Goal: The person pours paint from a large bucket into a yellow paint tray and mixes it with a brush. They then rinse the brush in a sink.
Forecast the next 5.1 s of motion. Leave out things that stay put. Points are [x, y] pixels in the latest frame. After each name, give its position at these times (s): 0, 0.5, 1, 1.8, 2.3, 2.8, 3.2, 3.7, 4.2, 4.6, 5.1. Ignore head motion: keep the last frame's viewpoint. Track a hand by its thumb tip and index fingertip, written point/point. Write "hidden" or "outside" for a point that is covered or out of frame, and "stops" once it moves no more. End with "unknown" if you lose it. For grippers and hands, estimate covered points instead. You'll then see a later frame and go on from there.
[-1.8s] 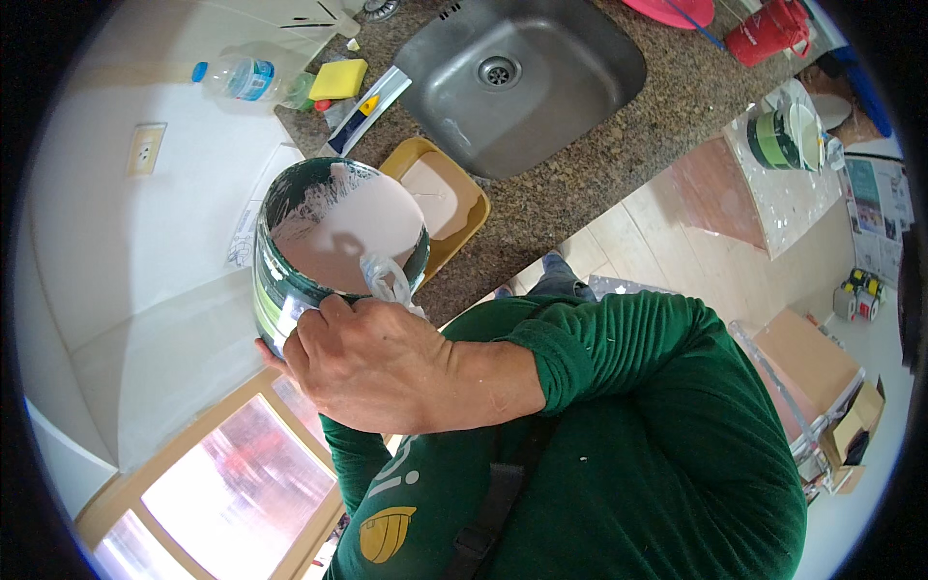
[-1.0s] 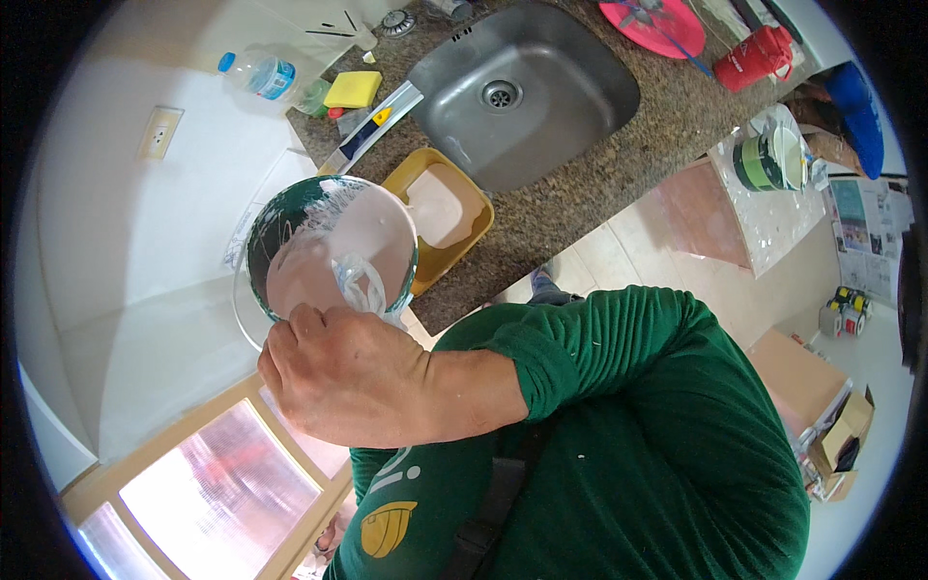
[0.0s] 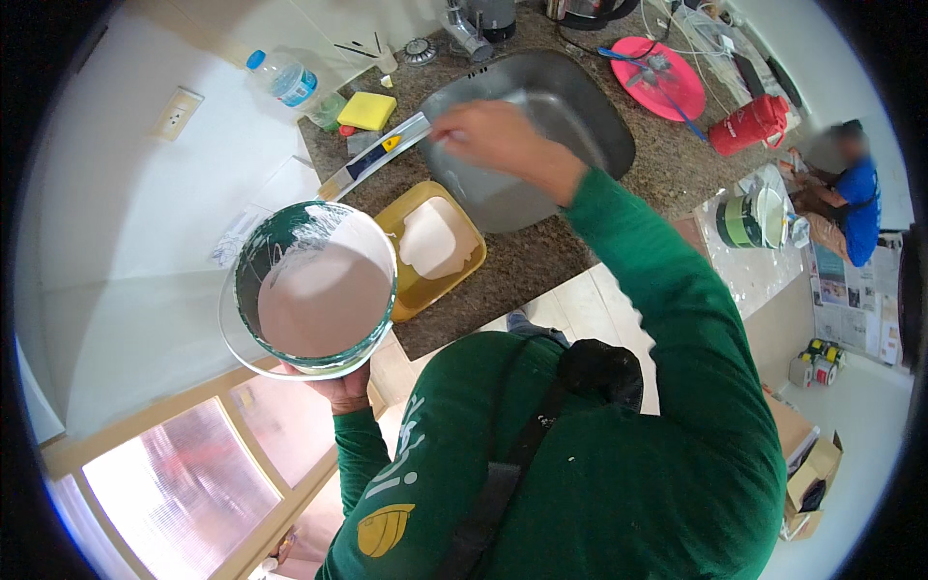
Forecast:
large green bucket of pale pink paint: [315, 289] [323, 291] [322, 291] [316, 301] [309, 307] [309, 298] [271, 308] [273, 296] [290, 270] [332, 222] [325, 212]
yellow paint tray: [432, 246] [432, 246] [432, 246] [432, 246] [432, 246] [432, 246] [432, 246] [427, 251] [455, 254] [517, 257] [547, 204]
blue-handled paintbrush: [364, 162] [358, 172] [382, 192] [270, 299] [287, 299] [299, 300] [451, 240] [482, 226] [521, 202] [602, 221] [639, 195]
crumpled clear plastic scrap: [515, 99] [420, 103] [524, 113] hidden hidden hidden [514, 249] [532, 255] [548, 243] [618, 266] [639, 242]
left hand: [280, 358]/[308, 309] [290, 371]/[309, 327] [276, 358]/[299, 314] [280, 347]/[301, 299] [285, 342]/[308, 297] [287, 337]/[310, 292] [285, 346]/[306, 300] [289, 321]/[307, 284] [296, 297]/[313, 265] [323, 248]/[340, 230] [370, 285]/[368, 289]
right hand: [448, 146]/[442, 136] [389, 150]/[385, 144] [473, 183]/[442, 167] [320, 266]/[324, 224] [339, 261]/[337, 241] [348, 278]/[348, 248] [502, 241]/[500, 221] [504, 262]/[510, 243] [521, 245]/[527, 243] [592, 258]/[598, 263] [615, 227]/[617, 231]

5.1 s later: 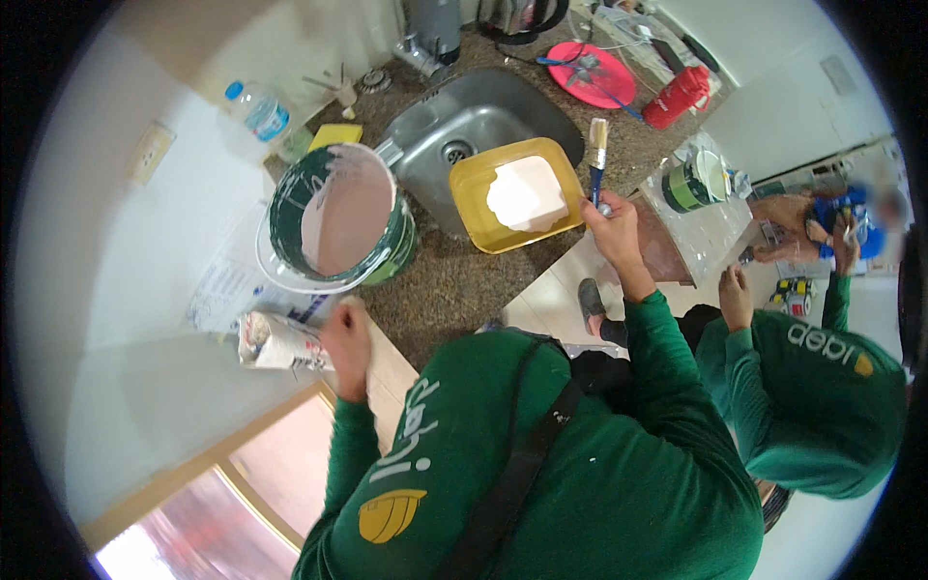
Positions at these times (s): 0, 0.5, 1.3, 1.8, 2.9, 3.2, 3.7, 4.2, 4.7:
yellow paint tray: [518, 194] [499, 113] [479, 110] [478, 108] [481, 116] [482, 115] [493, 116] [494, 210] [424, 351]
blue-handled paintbrush: [596, 167] [559, 94] [530, 83] [530, 81] [532, 87] [534, 87] [546, 88] [552, 143] [472, 310]
crumpled clear plastic scrap: [605, 209] [565, 128] [542, 114] [543, 111] [546, 117] [546, 117] [559, 120] [586, 176] [536, 300]
left hand: [363, 302]/[360, 309] [427, 57]/[407, 62] [429, 59]/[420, 63] [430, 60]/[421, 65] [432, 59]/[422, 64] [432, 59]/[423, 64] [435, 76]/[398, 78] [460, 254]/[423, 227] [396, 398]/[361, 368]
right hand: [581, 201]/[583, 206] [550, 125]/[555, 130] [528, 112]/[535, 118] [528, 110]/[533, 115] [529, 116]/[534, 121] [530, 115]/[535, 120] [542, 118]/[543, 121] [562, 180]/[558, 176] [521, 323]/[500, 296]

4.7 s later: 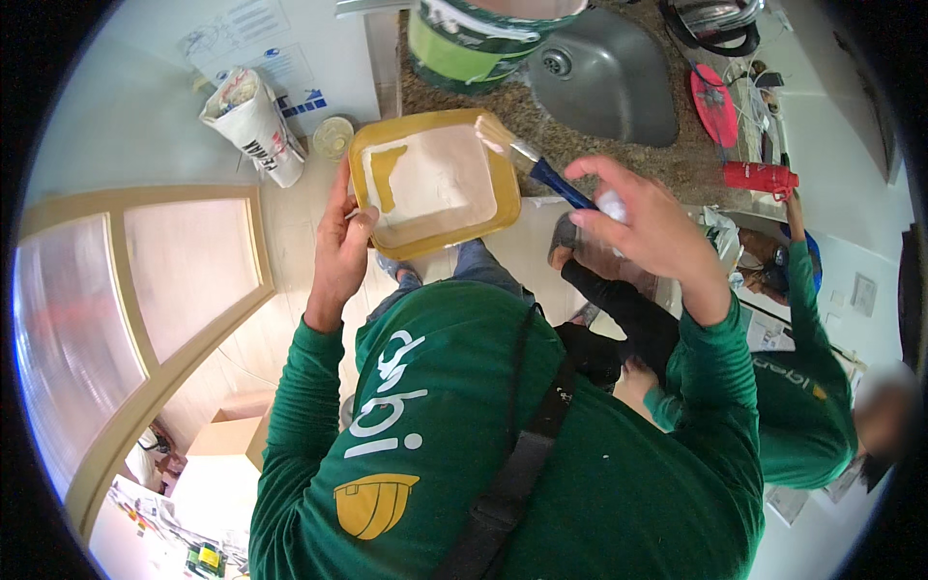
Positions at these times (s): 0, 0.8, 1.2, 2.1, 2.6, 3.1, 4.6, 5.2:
yellow paint tray: [434, 181] [396, 177] [398, 175] [402, 173] [399, 171] stops
blue-handled paintbrush: [539, 168] [452, 168] [431, 156] [432, 128] [450, 192] [425, 126] [402, 138] [429, 135]
crumpled clear plastic scrap: [610, 204] [513, 158] [493, 149] [491, 152] [489, 154] [467, 117] hidden [488, 139]
left hand: [368, 211]/[350, 155] [331, 197]/[316, 153] [331, 194]/[319, 149] [336, 191]/[322, 144] stops
right hand: [584, 214]/[573, 177] [481, 178]/[478, 164] [468, 169]/[465, 158] [491, 138]/[486, 124] [488, 178]/[477, 167] [470, 131]/[471, 119] [457, 150]/[464, 142] [489, 147]/[492, 137]

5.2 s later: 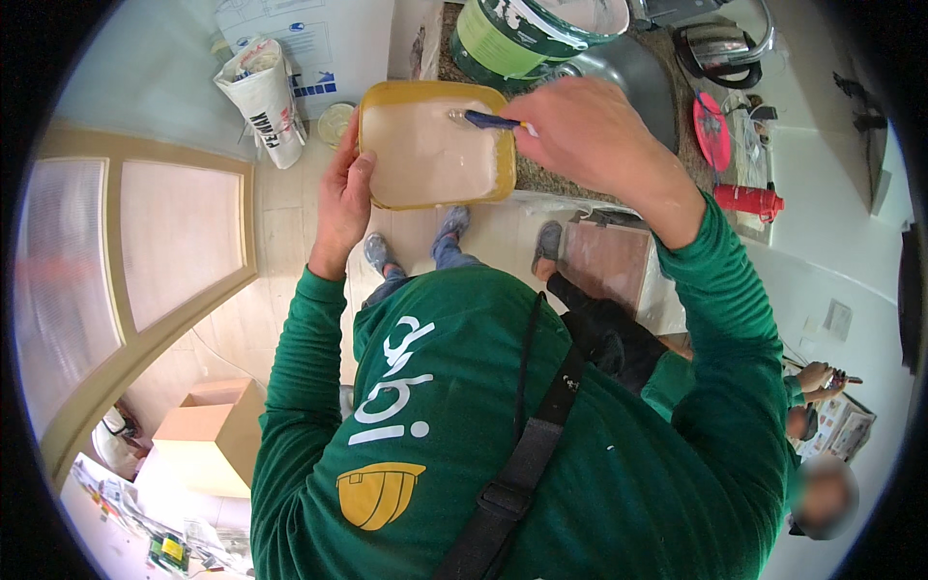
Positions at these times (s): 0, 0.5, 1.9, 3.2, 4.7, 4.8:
yellow paint tray: [436, 145] [433, 139] [426, 135] [432, 128] stops
blue-handled paintbrush: [476, 117] [465, 119] [465, 150] [446, 98] [448, 126] [442, 146]
crumpled clear plastic scrap: [529, 129] hidden [517, 111] hidden hidden hidden
right hand: [531, 136]/[532, 128] [504, 138]/[509, 133] [508, 134]/[499, 129] [489, 119]/[493, 116] [490, 138]/[494, 134] [491, 153]/[493, 148]

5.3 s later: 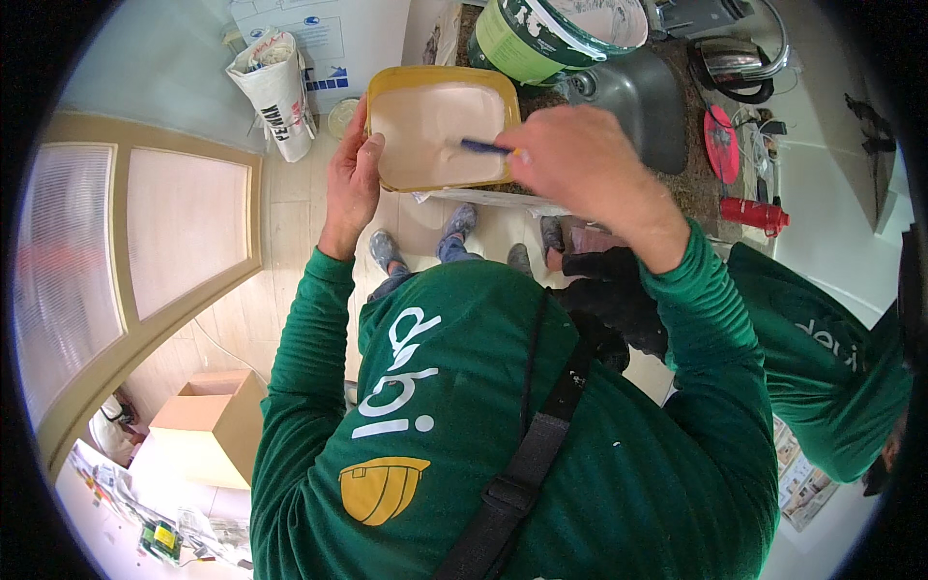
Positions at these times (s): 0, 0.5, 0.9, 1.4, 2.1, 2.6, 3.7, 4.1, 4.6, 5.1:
blue-handled paintbrush: [473, 145] [496, 121] [488, 127] [465, 131] [487, 101] [456, 120] [482, 119] [488, 111] [486, 112] [474, 154]
crumpled clear plastic scrap: hidden hidden [539, 146] hidden hidden [503, 99] hidden hidden hidden hidden
right hand: [525, 159]/[524, 154] [538, 144]/[538, 140] [533, 152]/[532, 150] [510, 145]/[509, 140] [520, 115]/[527, 110] [499, 121]/[497, 111] [518, 129]/[519, 123] [517, 122]/[517, 117] [521, 125]/[520, 115] [517, 160]/[517, 153]

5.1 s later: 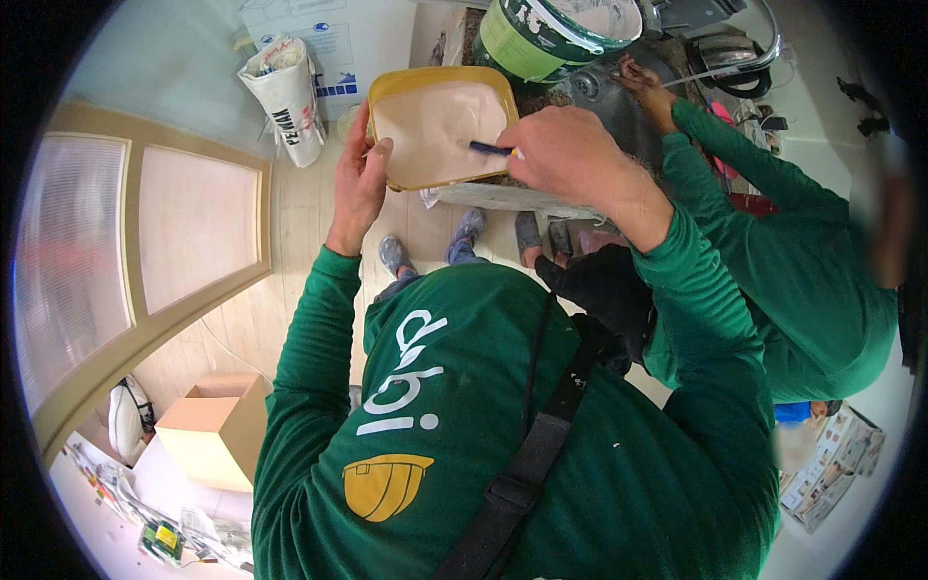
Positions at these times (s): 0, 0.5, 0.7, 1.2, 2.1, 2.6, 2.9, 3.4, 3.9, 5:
blue-handled paintbrush: [483, 148] [499, 150] [465, 148] [449, 134] [475, 99] [497, 138] [490, 100] [485, 115] [497, 142] [519, 104]
crumpled clear plastic scrap: hidden [527, 138] [505, 125] [500, 138] [513, 102] [521, 129] [521, 92] [533, 104] [525, 128] [584, 119]
left hand: [386, 141]/[366, 102] [387, 141]/[367, 100] [384, 141]/[364, 102] [382, 143]/[363, 103] [382, 139]/[367, 97] [384, 139]/[366, 98] [383, 138]/[366, 98] [380, 137]/[365, 98] [385, 132]/[369, 90] [365, 118]/[359, 84]
right hand: [525, 152]/[524, 146] [528, 144]/[528, 140] [503, 138]/[503, 135] [493, 138]/[488, 130] [513, 113]/[512, 110] [522, 129]/[521, 124] [518, 108]/[515, 101] [519, 115]/[515, 107] [526, 132]/[526, 129] [568, 120]/[552, 102]

